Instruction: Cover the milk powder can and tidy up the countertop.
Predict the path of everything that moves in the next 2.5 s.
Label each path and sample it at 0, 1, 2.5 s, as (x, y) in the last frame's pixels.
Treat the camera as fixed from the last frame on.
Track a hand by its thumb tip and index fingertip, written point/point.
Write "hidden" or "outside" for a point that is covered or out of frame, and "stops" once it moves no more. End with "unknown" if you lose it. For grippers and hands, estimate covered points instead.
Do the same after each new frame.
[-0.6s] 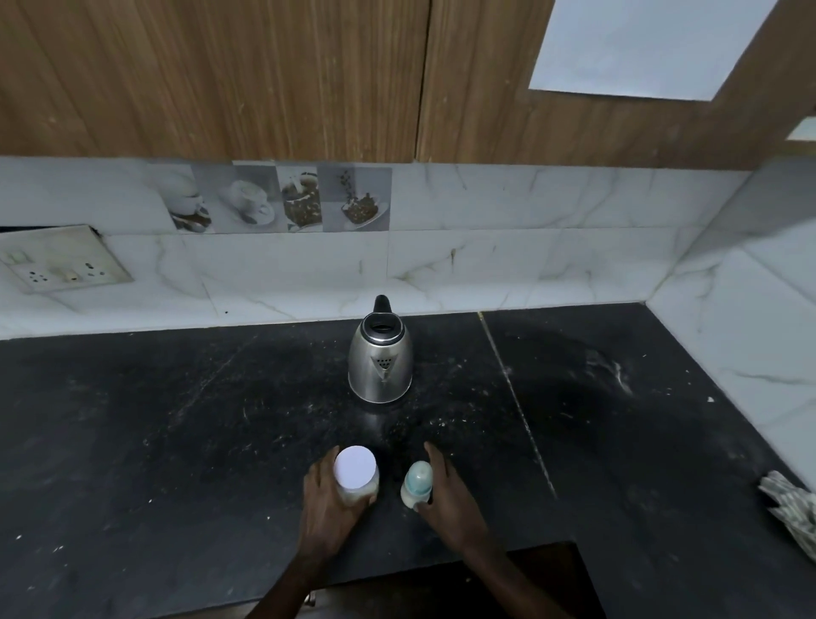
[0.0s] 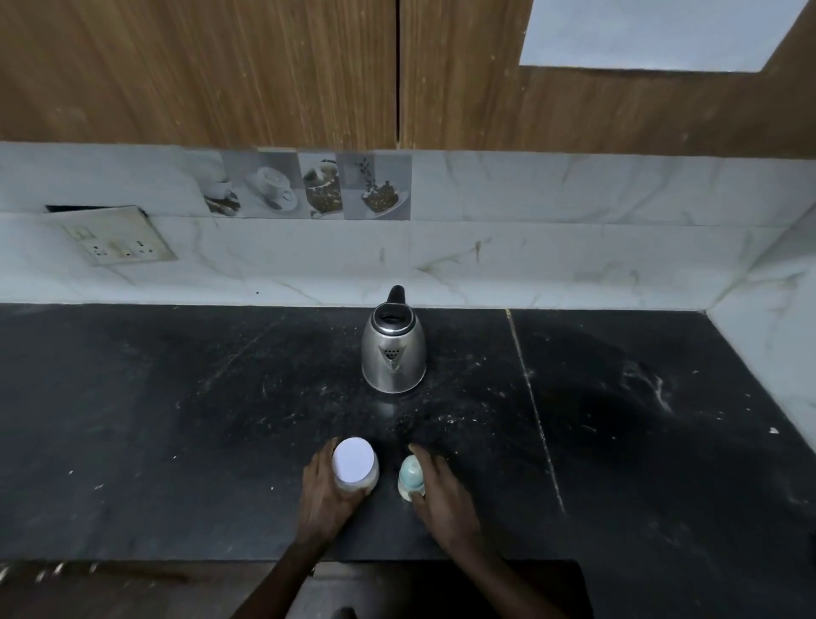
milk powder jar with white lid: (354, 466) (362, 402) (372, 397)
baby bottle with teal cap: (411, 477) (410, 414) (408, 394)
left hand: (371, 487)/(336, 447) (368, 426)/(343, 380) (377, 417)/(347, 376)
right hand: (411, 498)/(411, 445) (404, 433)/(414, 395) (415, 417)/(428, 376)

